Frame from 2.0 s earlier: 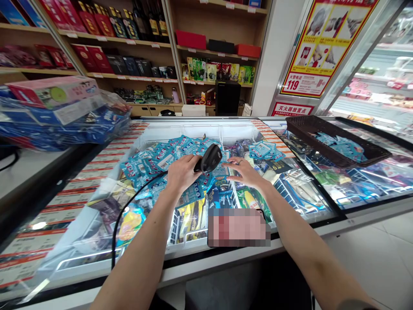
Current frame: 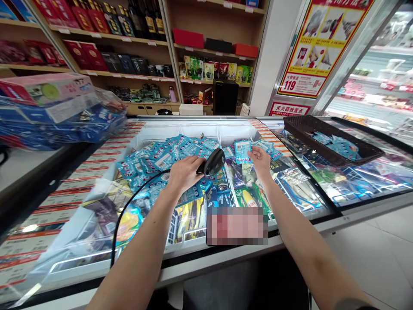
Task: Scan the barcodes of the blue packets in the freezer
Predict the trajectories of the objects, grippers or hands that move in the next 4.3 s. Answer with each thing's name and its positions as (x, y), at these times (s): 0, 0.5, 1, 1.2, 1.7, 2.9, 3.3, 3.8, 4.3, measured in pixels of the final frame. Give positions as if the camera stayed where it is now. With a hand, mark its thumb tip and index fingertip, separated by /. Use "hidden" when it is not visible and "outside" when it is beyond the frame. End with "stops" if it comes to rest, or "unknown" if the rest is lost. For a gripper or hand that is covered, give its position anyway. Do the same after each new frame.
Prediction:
blue packet: (243, 152) (239, 154) (240, 153) (241, 151) (256, 152) (259, 161) stops
right hand: (249, 153)/(251, 148) (248, 152)/(247, 150) (247, 152)/(247, 150) (250, 151)/(249, 149) (262, 152)/(261, 152) (227, 168)/(225, 155) (227, 169)/(225, 156) (232, 165)/(235, 157) (227, 165)/(230, 155)

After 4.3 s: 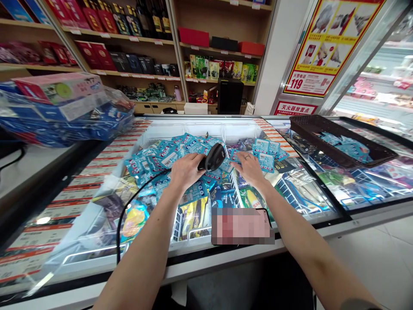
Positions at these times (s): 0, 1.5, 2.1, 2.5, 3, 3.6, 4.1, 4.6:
black corded barcode scanner: (213, 158) (217, 162) (220, 164) (220, 164) (221, 165) (218, 164) (215, 161) (212, 157)
blue packet: (235, 156) (255, 148) (249, 148) (249, 147) (252, 147) (255, 156) stops
left hand: (204, 167)/(205, 159) (208, 169)/(209, 161) (211, 171)/(212, 164) (211, 172)/(213, 164) (211, 172)/(213, 164) (208, 171)/(210, 163) (206, 169)/(207, 161) (203, 166)/(204, 157)
right hand: (233, 164)/(236, 154) (265, 147)/(266, 149) (256, 150)/(261, 150) (255, 150)/(261, 151) (259, 149)/(263, 146) (256, 156)/(263, 149) (258, 157)/(258, 151) (234, 173)/(227, 167)

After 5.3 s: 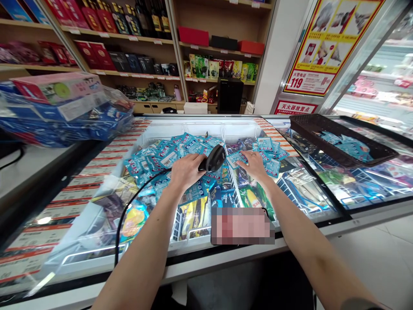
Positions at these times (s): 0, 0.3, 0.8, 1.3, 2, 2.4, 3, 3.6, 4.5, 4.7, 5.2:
black corded barcode scanner: (214, 159) (214, 159) (215, 160) (218, 162) (218, 163) (218, 164) (211, 157) (207, 153) (201, 161) (204, 161) (219, 163)
blue packet: (237, 159) (237, 155) (244, 148) (244, 147) (244, 147) (245, 146) (262, 148) (264, 149) hidden hidden hidden
left hand: (204, 168)/(206, 159) (205, 168)/(206, 160) (206, 169)/(207, 161) (208, 170)/(209, 163) (209, 171)/(209, 163) (208, 170)/(210, 163) (203, 166)/(204, 158) (197, 163)/(198, 154) (192, 169)/(194, 160) (195, 170)/(197, 161) (209, 171)/(211, 162)
right hand: (238, 161)/(241, 151) (245, 155)/(248, 146) (253, 151)/(255, 151) (253, 151)/(257, 152) (254, 150)/(257, 152) (255, 150)/(257, 151) (267, 150)/(274, 145) (250, 157)/(252, 154) (247, 157)/(242, 155) (247, 156)/(244, 156) (253, 152)/(254, 147)

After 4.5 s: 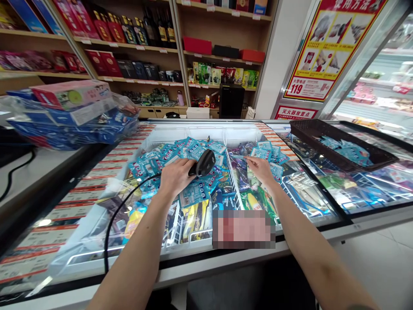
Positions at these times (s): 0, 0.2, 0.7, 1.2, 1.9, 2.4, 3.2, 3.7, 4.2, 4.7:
black corded barcode scanner: (203, 164) (207, 164) (221, 166) (222, 168) (217, 164) (210, 163) (200, 158) (202, 159) (204, 159) (216, 169)
blue packet: (240, 158) (242, 156) (246, 153) (244, 153) (259, 151) (269, 154) hidden hidden hidden hidden
blue packet: hidden hidden hidden hidden hidden hidden (211, 175) (226, 170) (227, 173) (242, 155)
left hand: (195, 172)/(196, 163) (198, 172)/(200, 164) (212, 174)/(214, 165) (213, 176)/(214, 168) (209, 172)/(209, 164) (201, 171)/(202, 163) (192, 168)/(191, 159) (194, 168)/(194, 160) (195, 169)/(196, 160) (207, 177)/(210, 167)
right hand: (248, 161)/(244, 158) (248, 159)/(245, 160) (254, 155)/(255, 150) (252, 156)/(253, 152) (266, 153)/(268, 148) (269, 158)/(276, 155) (221, 187)/(212, 178) (230, 175)/(232, 165) (233, 174)/(232, 164) (248, 158)/(252, 155)

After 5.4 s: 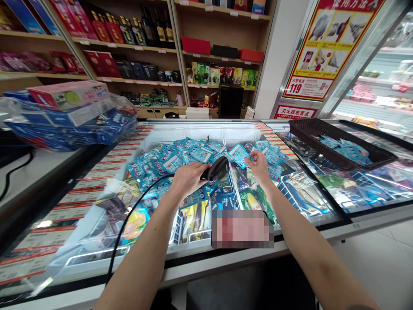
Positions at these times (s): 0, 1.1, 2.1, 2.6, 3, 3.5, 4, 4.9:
black corded barcode scanner: (217, 170) (213, 167) (206, 164) (210, 167) (215, 170) (216, 170) (210, 165) (204, 164)
blue packet: (240, 156) (258, 155) hidden hidden hidden hidden hidden hidden
blue packet: hidden hidden (226, 162) (234, 160) (238, 160) (239, 157) (261, 151) (264, 155)
left hand: (207, 179)/(210, 168) (204, 175)/(206, 167) (198, 172)/(198, 164) (201, 174)/(203, 166) (207, 178)/(209, 169) (206, 178)/(209, 169) (201, 174)/(202, 166) (195, 172)/(196, 164)
right hand: (246, 158)/(249, 154) (256, 159)/(258, 156) (232, 168)/(232, 163) (235, 167)/(241, 153) (243, 161)/(243, 153) (245, 160)/(246, 153) (268, 154)/(270, 146) (235, 160)/(234, 152)

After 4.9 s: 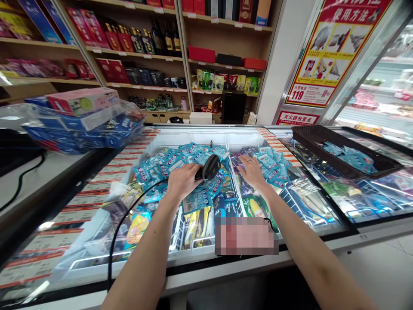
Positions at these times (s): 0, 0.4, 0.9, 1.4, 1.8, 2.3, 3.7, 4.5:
black corded barcode scanner: (209, 169) (206, 167) (209, 168) (211, 170) (213, 170) (216, 172) (212, 170) (200, 169)
blue packet: hidden (221, 161) (227, 164) (232, 168) (240, 161) (240, 160) (266, 159) (265, 159)
left hand: (201, 176)/(202, 169) (198, 176)/(198, 167) (200, 176)/(201, 169) (203, 178)/(203, 170) (204, 178)/(205, 170) (207, 180)/(209, 171) (203, 177)/(204, 169) (191, 177)/(192, 170)
right hand: (240, 166)/(238, 157) (224, 167)/(223, 157) (233, 164)/(230, 158) (232, 175)/(237, 162) (246, 162)/(250, 165) (247, 163)/(249, 163) (272, 158)/(276, 153) (236, 176)/(230, 167)

